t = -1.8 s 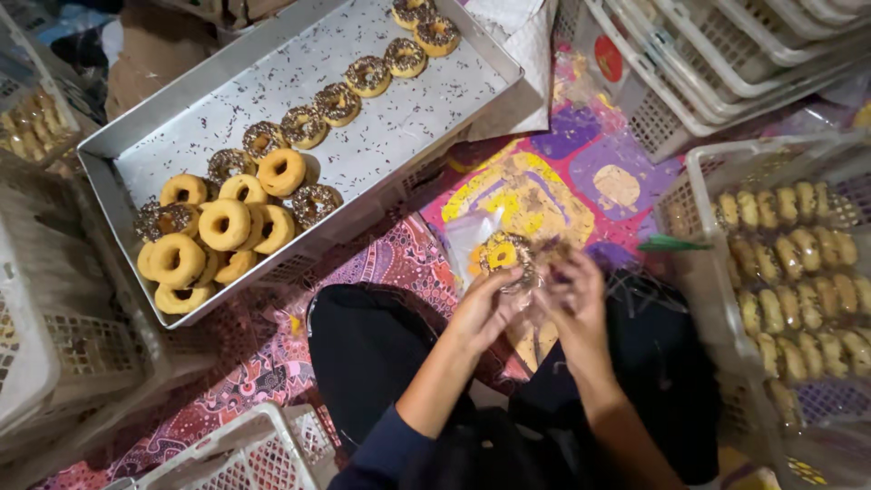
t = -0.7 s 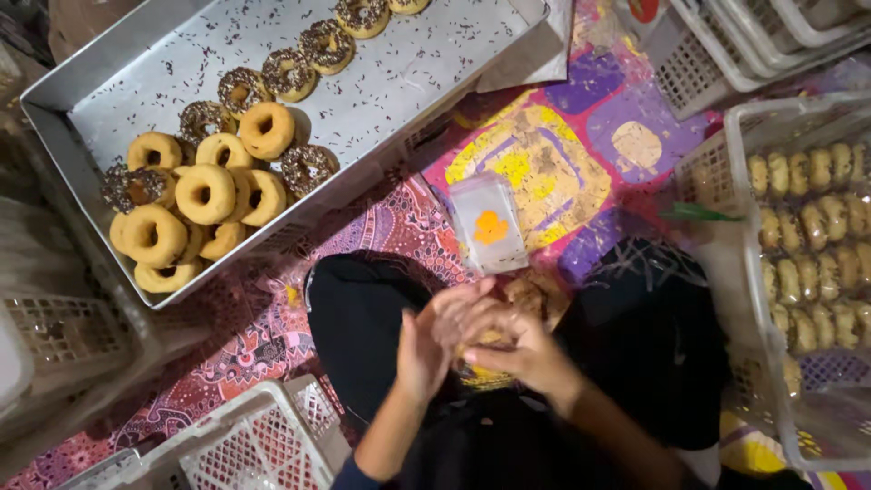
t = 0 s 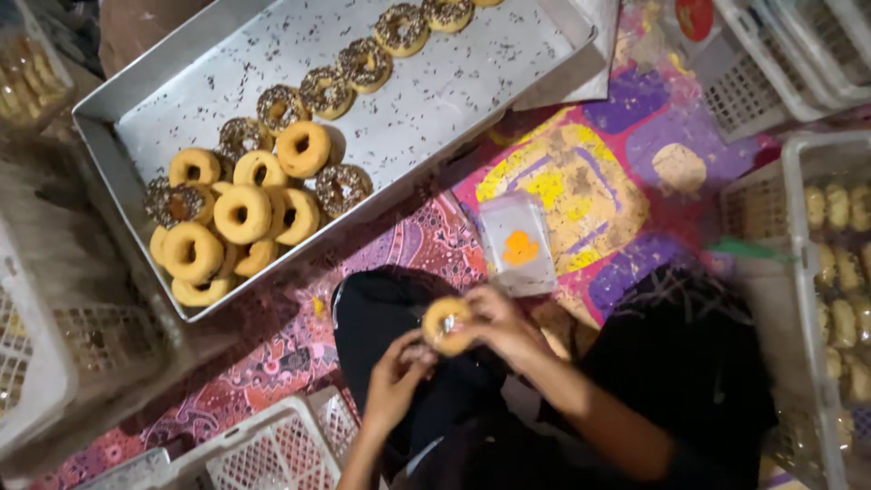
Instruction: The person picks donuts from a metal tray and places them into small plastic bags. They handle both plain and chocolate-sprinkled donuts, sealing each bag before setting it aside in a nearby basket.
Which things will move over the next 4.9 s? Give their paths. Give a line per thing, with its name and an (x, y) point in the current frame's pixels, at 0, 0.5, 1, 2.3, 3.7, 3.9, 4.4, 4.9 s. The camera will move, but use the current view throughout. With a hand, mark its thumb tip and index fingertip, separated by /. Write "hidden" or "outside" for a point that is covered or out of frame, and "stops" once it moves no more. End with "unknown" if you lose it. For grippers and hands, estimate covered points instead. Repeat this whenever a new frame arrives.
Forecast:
chocolate-sprinkled donut: (448, 325) (590, 209) stops
chocolate-sprinkled donut: (401, 29) (401, 29) (401, 29) (557, 271) (550, 420) (510, 412) (397, 337) (495, 294)
small clear plastic bag: (448, 325) (590, 209) stops
small clear plastic bag: hidden (512, 238) (509, 219) (542, 244) (544, 406) (507, 399) (397, 335) (495, 293)
left hand: (427, 358)/(420, 333) (516, 255)/(494, 202) (463, 208)/(461, 206) (534, 240)/(520, 218) (542, 398)/(559, 403) (477, 345)/(499, 342) (379, 359)/(379, 357) (456, 316)/(462, 295)
right hand: (464, 319)/(470, 295) (517, 225)/(509, 208) (483, 254)/(477, 232) (562, 300)/(634, 229) (548, 419)/(536, 376) (509, 365)/(496, 359) (430, 331)/(430, 332) (520, 303)/(509, 283)

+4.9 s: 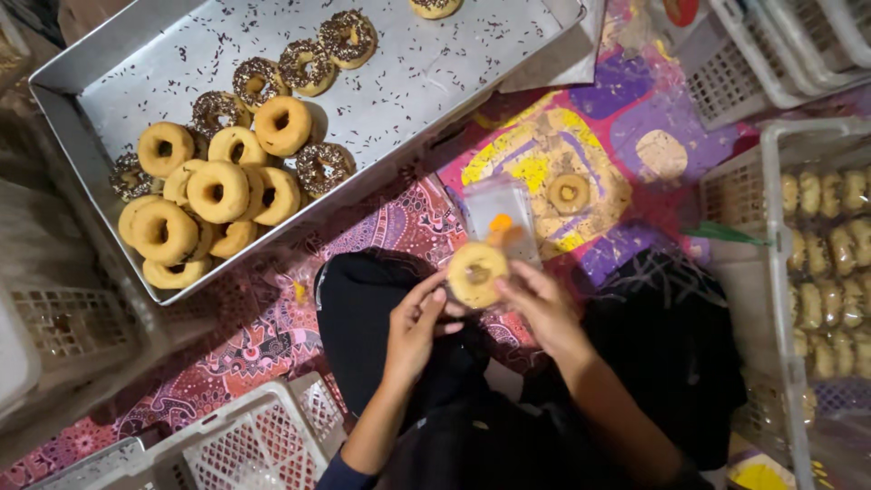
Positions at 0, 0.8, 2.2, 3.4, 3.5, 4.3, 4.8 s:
chocolate-sprinkled donut: (478, 275) (550, 297) (572, 188) stops
chocolate-sprinkled donut: (435, 4) (435, 4) (435, 4) (465, 56) (509, 110) (517, 235) (570, 322)
small clear plastic bag: (478, 275) (551, 297) (572, 188) stops
small clear plastic bag: (499, 218) (499, 218) (489, 233) (434, 186) (439, 185) (515, 236) (573, 316)
left hand: (439, 297)/(444, 277) (505, 298)/(520, 280) (484, 241)/(466, 191) (417, 184)/(438, 176) (423, 183)/(445, 176) (525, 236)/(519, 224) (549, 293)/(560, 273)
right hand: (502, 283)/(491, 265) (560, 306)/(554, 279) (491, 214)/(480, 200) (458, 86)/(489, 2) (489, 139)/(528, 61) (568, 284)/(598, 244) (608, 283)/(603, 272)

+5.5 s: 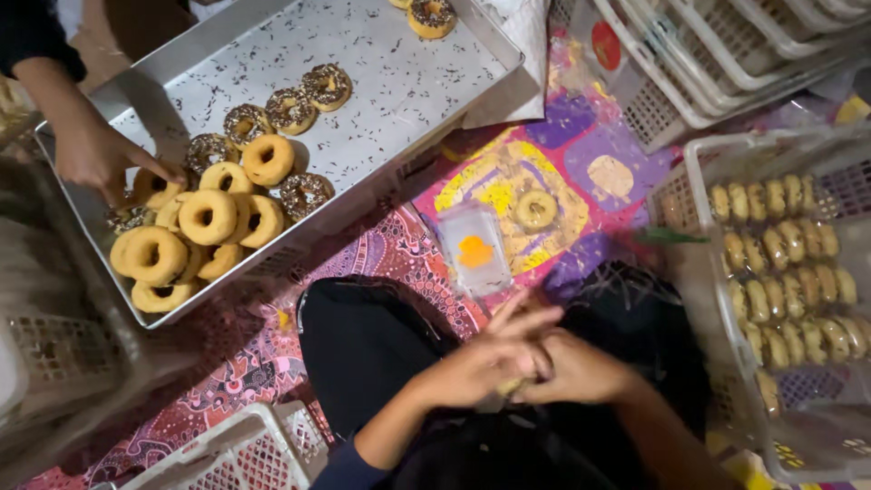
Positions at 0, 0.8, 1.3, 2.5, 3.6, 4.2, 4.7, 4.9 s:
chocolate-sprinkled donut: (514, 381) (363, 343) (544, 221) (862, 359) hidden hidden hidden hidden
chocolate-sprinkled donut: (325, 86) (325, 86) (325, 86) (325, 86) (325, 86) (325, 86) (417, 119) (497, 230)
small clear plastic bag: (514, 381) (365, 341) (545, 217) (868, 357) hidden hidden hidden hidden
small clear plastic bag: (475, 250) (475, 250) (475, 250) (475, 250) (474, 260) (399, 217) (413, 219) (436, 225)
left hand: (523, 376)/(521, 372) (345, 369)/(342, 358) (469, 293)/(455, 268) (464, 289)/(467, 280) (465, 271)/(445, 223) (393, 218)/(412, 214) (398, 213)/(416, 211) (416, 219)/(436, 216)
right hand: (524, 389)/(511, 348) (428, 327)/(425, 330) (536, 229)/(544, 210) (834, 395)/outside (456, 245)/(450, 238) (400, 203)/(398, 190) (416, 148)/(431, 85) (497, 242)/(534, 179)

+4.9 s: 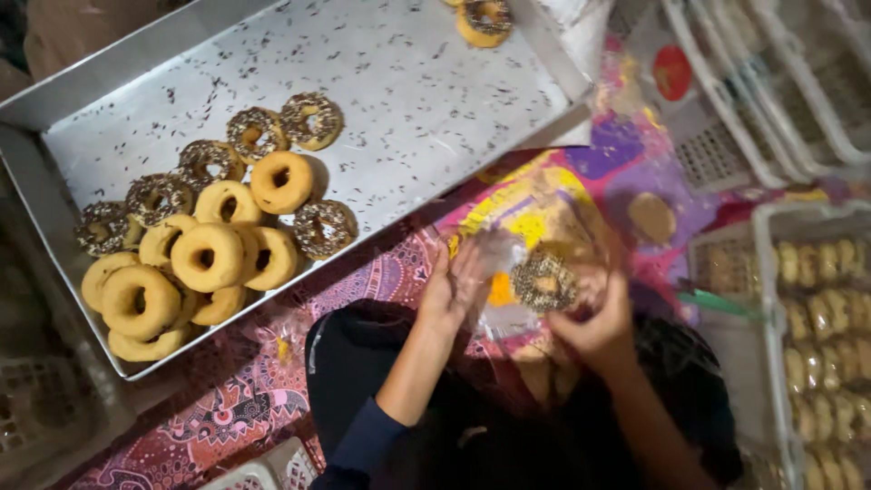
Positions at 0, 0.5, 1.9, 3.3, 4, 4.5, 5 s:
chocolate-sprinkled donut: (544, 283) (542, 306) (516, 471) (581, 245) stops
small clear plastic bag: (463, 253) (543, 309) (520, 479) (581, 245) stops
small clear plastic bag: (504, 289) (504, 289) (504, 289) (504, 289) (510, 283) (426, 252) (439, 249)
left hand: (442, 249)/(462, 242) (560, 320)/(565, 313) (485, 418)/(507, 411) (494, 298)/(475, 257) (499, 297)/(479, 243) (408, 240)/(428, 233) (418, 236)/(429, 231)
right hand: (547, 303)/(599, 237) (577, 375)/(658, 321) (516, 423)/(503, 418) (516, 326)/(521, 260) (489, 276)/(482, 269) (487, 221)/(474, 196) unknown

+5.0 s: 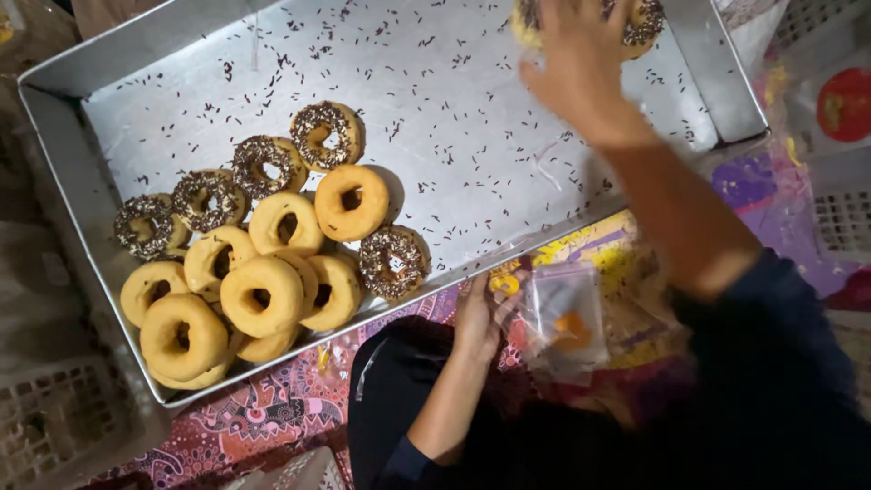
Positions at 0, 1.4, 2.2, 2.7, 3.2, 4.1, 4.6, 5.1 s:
chocolate-sprinkled donut: hidden (607, 400) outside outside (468, 418) (647, 283) (649, 288) (651, 297)
small clear plastic bag: (505, 282) (608, 402) outside outside (468, 419) (644, 286) (646, 291) (649, 299)
plain donut: (184, 336) (184, 336) (184, 336) (184, 336) (184, 336) (184, 336) (149, 308) (163, 328)
plain donut: (188, 374) (188, 374) (188, 374) (188, 374) (188, 374) (188, 374) (168, 351) (181, 372)
plain donut: (148, 290) (148, 290) (148, 290) (148, 290) (148, 290) (148, 290) (104, 277) (114, 301)
left hand: (484, 265)/(496, 258) (638, 419)/(603, 371) outside outside/(507, 489) outside/(433, 465) (71, 283)/(89, 293) (107, 248)/(117, 272) (115, 250)/(166, 254)

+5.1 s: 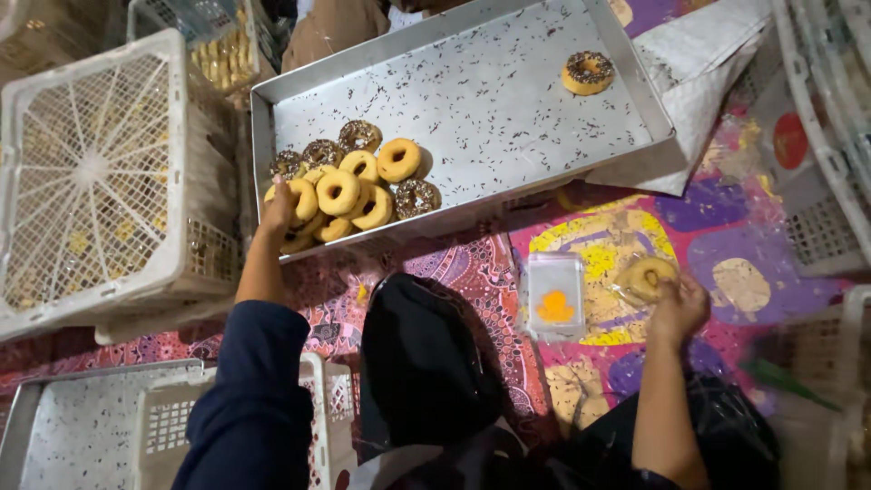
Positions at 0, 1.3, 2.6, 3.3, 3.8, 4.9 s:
chocolate-sprinkled donut: (648, 279) (648, 277) (646, 275) (639, 256) (639, 256) hidden
small clear plastic bag: (645, 279) (645, 277) (643, 275) (639, 256) (639, 256) hidden
small clear plastic bag: (555, 298) (555, 298) (555, 298) (561, 286) (554, 305) (505, 255)
plain donut: (399, 159) (434, 137) (497, 76) (497, 76) (497, 76) hidden
plain donut: (338, 192) (382, 172) (491, 105) (491, 105) (491, 105) hidden
plain donut: (298, 201) (340, 182) (448, 97) (448, 97) (448, 97) (447, 80)
plain donut: (359, 167) (393, 148) (453, 75) (453, 75) (453, 75) hidden
plain donut: (372, 207) (416, 187) (525, 137) (525, 137) (525, 137) hidden
plain donut: (297, 241) (336, 221) (424, 128) stops
plain donut: (335, 229) (377, 211) (474, 160) stops
plain donut: (274, 195) (311, 171) (351, 132) stops
plain donut: (318, 177) (351, 154) (384, 107) stops
chocolate-sprinkled donut: (416, 199) (458, 175) (553, 107) stops
left hand: (282, 167)/(301, 188) (325, 160)/(338, 176) (427, 184)/(425, 180) (548, 294)/(536, 243) (537, 311)/(542, 255) (489, 237)/(509, 239)
right hand: (666, 272)/(685, 268) (671, 274)/(682, 271) (635, 279)/(669, 262) (579, 253)/(580, 236) (541, 265)/(546, 256) (469, 112)/(469, 104)

